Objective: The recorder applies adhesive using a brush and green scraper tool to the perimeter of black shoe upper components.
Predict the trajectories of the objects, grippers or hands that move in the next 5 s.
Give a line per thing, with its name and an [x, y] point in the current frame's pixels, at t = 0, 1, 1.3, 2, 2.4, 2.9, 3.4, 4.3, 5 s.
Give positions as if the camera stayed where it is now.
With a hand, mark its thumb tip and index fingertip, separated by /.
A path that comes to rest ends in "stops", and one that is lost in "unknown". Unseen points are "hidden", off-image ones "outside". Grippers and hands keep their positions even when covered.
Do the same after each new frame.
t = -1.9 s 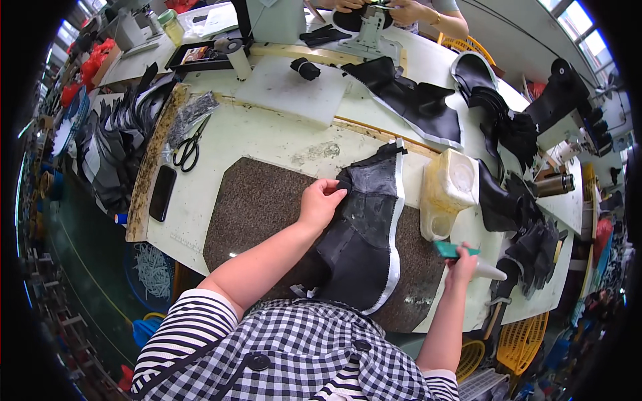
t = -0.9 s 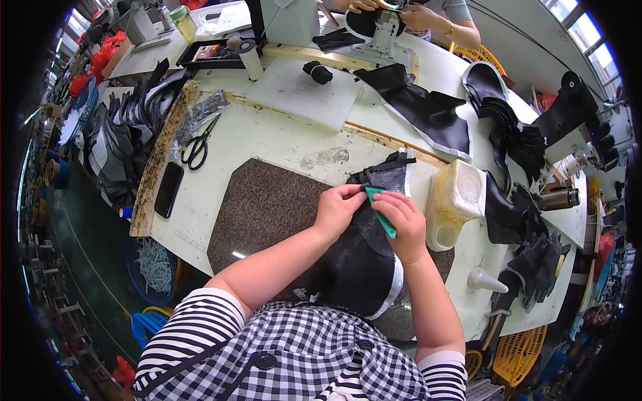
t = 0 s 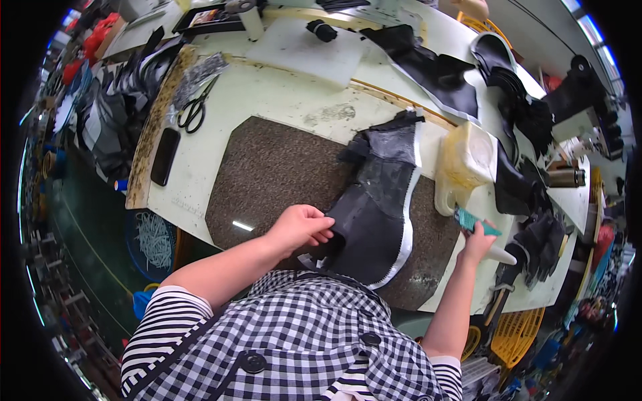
green glue brush: [475, 224] [356, 210] [360, 209] [517, 267] [406, 225] [387, 260] [337, 267] [386, 278] [439, 241]
black shoe upper with white edge: [376, 205] [366, 196] [369, 198] [372, 206] stops
left hand: [332, 219]/[329, 225] [320, 227]/[330, 227] [320, 220]/[329, 222] [330, 254]/[324, 252] [328, 260]/[326, 253] [324, 253]/[322, 248] [319, 242]/[320, 236] stops
right hand: [480, 219]/[487, 218] [359, 203]/[365, 190] [364, 206]/[368, 192] [512, 269]/[517, 256] [411, 223]/[415, 217] [392, 261]/[393, 258] [348, 264]/[343, 260] [391, 276]/[395, 273] [435, 239]/[437, 232]

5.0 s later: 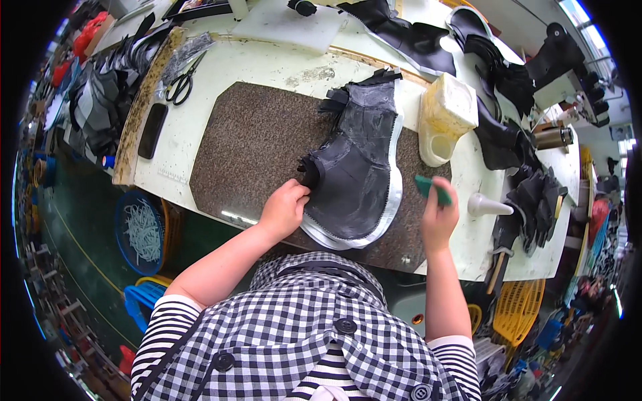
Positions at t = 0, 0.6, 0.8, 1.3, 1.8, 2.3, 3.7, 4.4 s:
green glue brush: [431, 189] [469, 144] [424, 169] [337, 200] [378, 194] [361, 229] [436, 165] [454, 156]
black shoe upper with white edge: [356, 160] [355, 163] [349, 164] [356, 158] [356, 159] [354, 157] [191, 68] [178, 109]
left hand: [306, 198]/[309, 194] [309, 209]/[306, 208] [304, 209]/[304, 207] [307, 202]/[308, 202] [305, 205]/[306, 205] [305, 204]/[308, 204] [131, 99]/[125, 82] [239, 114]/[246, 128]
right hand: [427, 188]/[428, 179] [471, 139]/[476, 134] [426, 161]/[423, 152] [330, 199]/[337, 193] [374, 193]/[381, 187] [359, 228]/[358, 221] [443, 162]/[443, 156] [460, 154]/[463, 149]

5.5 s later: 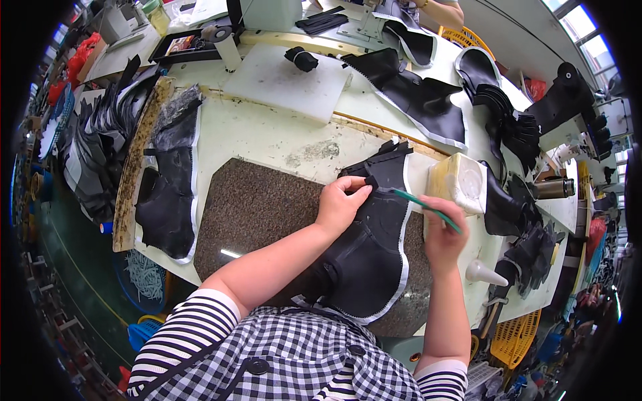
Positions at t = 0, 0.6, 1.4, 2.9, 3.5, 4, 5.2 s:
green glue brush: [425, 207] [412, 193] [392, 183] [402, 220] [459, 232] [394, 213] [375, 292]
black shoe upper with white edge: [371, 239] [369, 237] [370, 235] [370, 235] [363, 252] [350, 256] [350, 256]
left hand: [370, 189]/[365, 183] [368, 192]/[365, 186] [376, 244]/[379, 207] [362, 243]/[370, 223] [323, 278]/[330, 254] [332, 283]/[342, 252] [331, 282]/[345, 251]
right hand: [430, 207]/[430, 200] [413, 198]/[408, 190] [398, 192]/[388, 178] [403, 219]/[405, 216] [464, 227]/[470, 223] [396, 214]/[397, 208] [384, 290]/[380, 287]

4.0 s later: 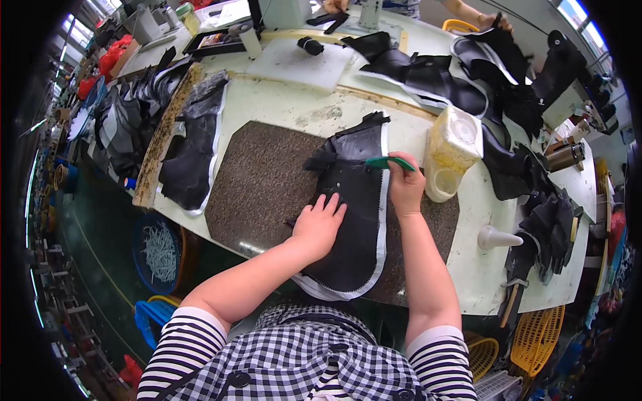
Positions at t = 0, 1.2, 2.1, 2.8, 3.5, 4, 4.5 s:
green glue brush: [389, 162] [375, 244] [466, 185] [315, 249] [385, 260] [356, 265] [359, 254]
left hand: [332, 237]/[342, 203] [331, 236]/[345, 203] [326, 240]/[337, 206] [300, 239]/[304, 217] [304, 241]/[307, 221] stops
right hand: [391, 163]/[391, 157] [384, 242]/[380, 238] [470, 180]/[473, 175] [320, 247]/[316, 239] [391, 261]/[386, 257] [363, 272]/[355, 265] [362, 261]/[354, 252]

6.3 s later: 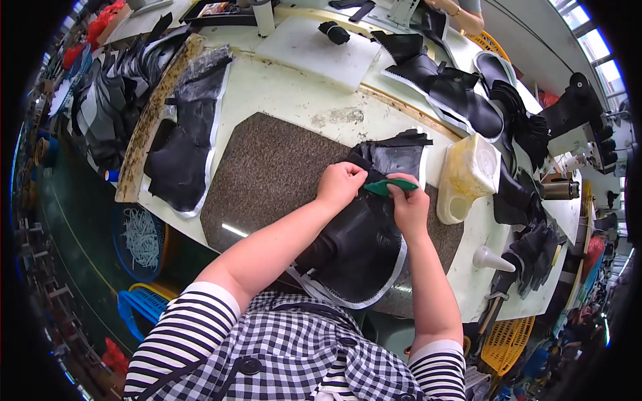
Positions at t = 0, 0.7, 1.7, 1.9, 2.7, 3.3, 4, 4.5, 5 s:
green glue brush: [387, 186] [401, 202] [425, 194] [431, 181] [484, 226] [424, 220] [370, 218] [383, 212] [458, 211]
left hand: [366, 173]/[362, 176] [364, 171]/[360, 172] [381, 168]/[377, 166] [383, 165]/[382, 157] [334, 230]/[316, 231] [331, 222]/[328, 225] [329, 225]/[332, 223] [329, 225]/[332, 225] [335, 227]/[333, 226]
right hand: [392, 183]/[392, 177] [399, 201]/[401, 193] [424, 190]/[432, 184] [425, 179]/[440, 173] [488, 224]/[495, 219] [430, 214]/[436, 207] [369, 213]/[375, 203] [384, 210]/[387, 205] [466, 221]/[467, 210]

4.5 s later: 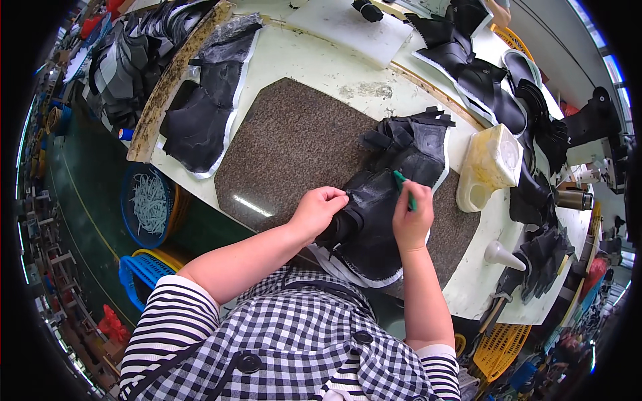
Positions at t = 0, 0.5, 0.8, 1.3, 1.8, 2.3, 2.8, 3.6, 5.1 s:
green glue brush: [404, 188] [477, 198] [477, 212] [494, 226] [490, 221] [486, 231] [473, 238] [494, 239] [449, 122]
black shoe upper with white edge: [388, 198] [393, 201] [395, 200] [374, 177] [230, 13] [205, 9] [274, 110] stops
left hand: [347, 198]/[349, 198] [354, 199]/[352, 198] [364, 219]/[351, 204] [362, 126]/[363, 112] outside outside [238, 125]/[238, 117] [242, 129]/[228, 104] [390, 163]/[407, 152]
right hand: [405, 188]/[409, 181] [484, 210]/[486, 199] [484, 217]/[488, 207] [497, 239]/[497, 231] [496, 234]/[498, 224] [493, 239]/[495, 229] [480, 244]/[481, 235] [501, 239]/[507, 236] [449, 120]/[453, 117]

